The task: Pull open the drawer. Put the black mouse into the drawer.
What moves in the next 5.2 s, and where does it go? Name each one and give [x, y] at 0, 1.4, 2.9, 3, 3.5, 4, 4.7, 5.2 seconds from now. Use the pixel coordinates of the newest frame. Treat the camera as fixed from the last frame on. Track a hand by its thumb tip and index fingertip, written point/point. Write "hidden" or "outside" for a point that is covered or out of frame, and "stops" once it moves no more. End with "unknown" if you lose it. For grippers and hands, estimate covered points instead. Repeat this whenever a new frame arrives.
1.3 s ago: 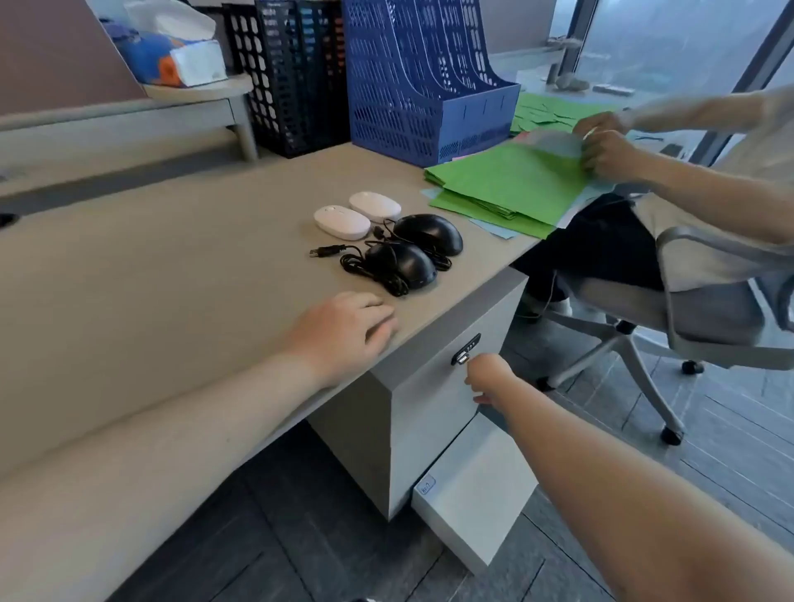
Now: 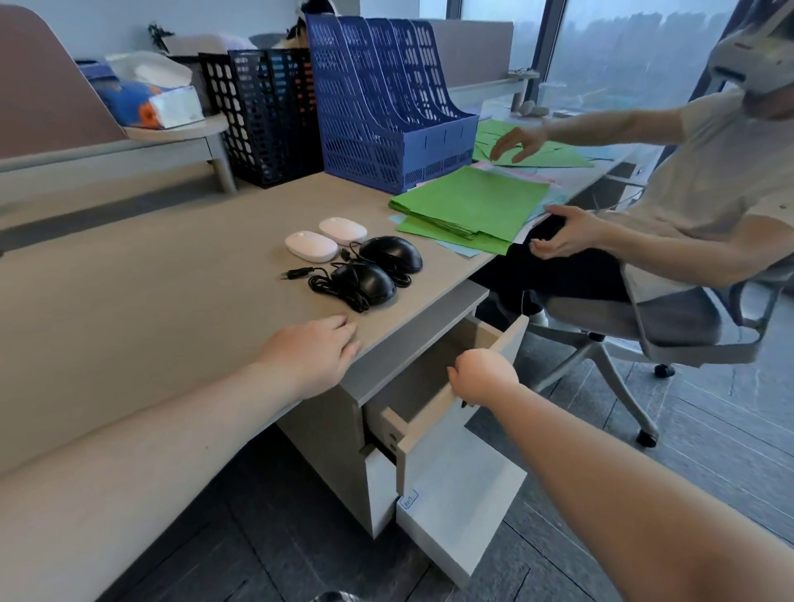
light wooden drawer: [457, 400] [572, 485] stops
black wired mouse: [362, 283] [374, 285] [499, 375] [506, 385] [463, 404] [472, 410] [461, 414] [451, 403]
black wired mouse: [391, 254] [390, 254] [516, 351] [517, 360] [483, 383] [472, 384] [469, 390] [462, 381]
left hand: [360, 336]/[360, 315] [406, 303]/[364, 251] [476, 378]/[500, 349] [484, 387]/[504, 358] [443, 401]/[461, 370] [456, 406]/[466, 379] [447, 411]/[450, 386] [470, 421]/[446, 385]
right hand: [449, 363]/[466, 390] [387, 270]/[397, 229] [512, 374]/[505, 344] [515, 380]/[507, 353] [490, 397]/[484, 372] [479, 397]/[471, 366] [478, 409]/[470, 371] [469, 398]/[464, 364]

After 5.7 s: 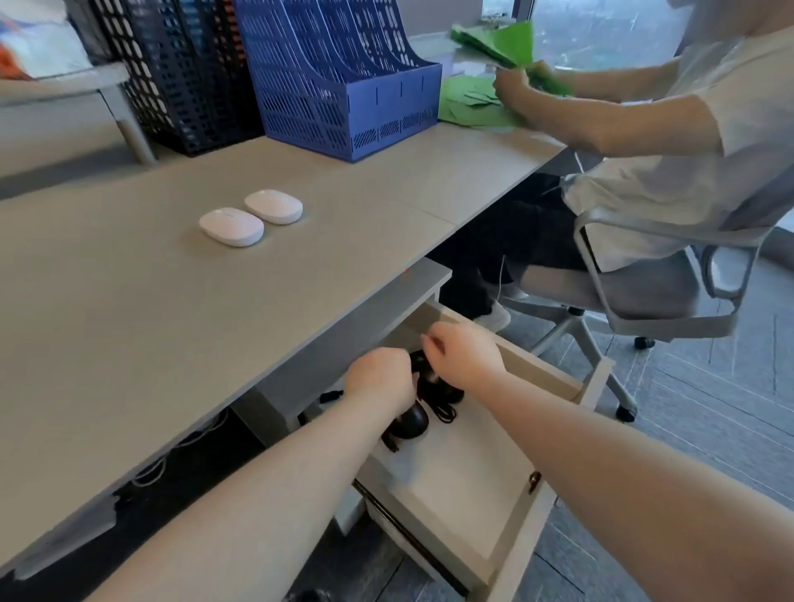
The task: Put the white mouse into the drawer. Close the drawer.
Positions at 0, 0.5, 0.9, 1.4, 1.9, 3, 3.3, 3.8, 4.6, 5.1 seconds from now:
light wooden drawer: [541, 496] [541, 496] [541, 496] [541, 496] [541, 496] [541, 496] [541, 496] [541, 496] [447, 402] [386, 376]
white wireless mouse: [232, 226] [232, 226] [239, 224] [253, 243] [374, 321] [467, 462] [467, 461] [456, 469] [456, 469] hidden
white wireless mouse: [274, 206] [274, 206] [270, 204] [291, 219] [403, 279] [476, 430] [476, 430] [487, 437] [487, 437] hidden
left hand: [411, 370]/[398, 371] [287, 245]/[271, 226] [271, 230]/[217, 201] [291, 250]/[232, 216] [417, 342]/[352, 301] [496, 487]/[448, 422] [499, 491]/[444, 420] [447, 352]/[433, 328] [356, 278]/[339, 254] [355, 274]/[341, 245]
right hand: [425, 333]/[434, 348] [308, 239]/[318, 221] [268, 214]/[286, 184] [285, 236]/[304, 205] [400, 314]/[427, 290] [485, 467]/[493, 426] [480, 469]/[495, 426] [561, 389]/[564, 368] [492, 373]/[485, 358] [428, 363]/[428, 331]

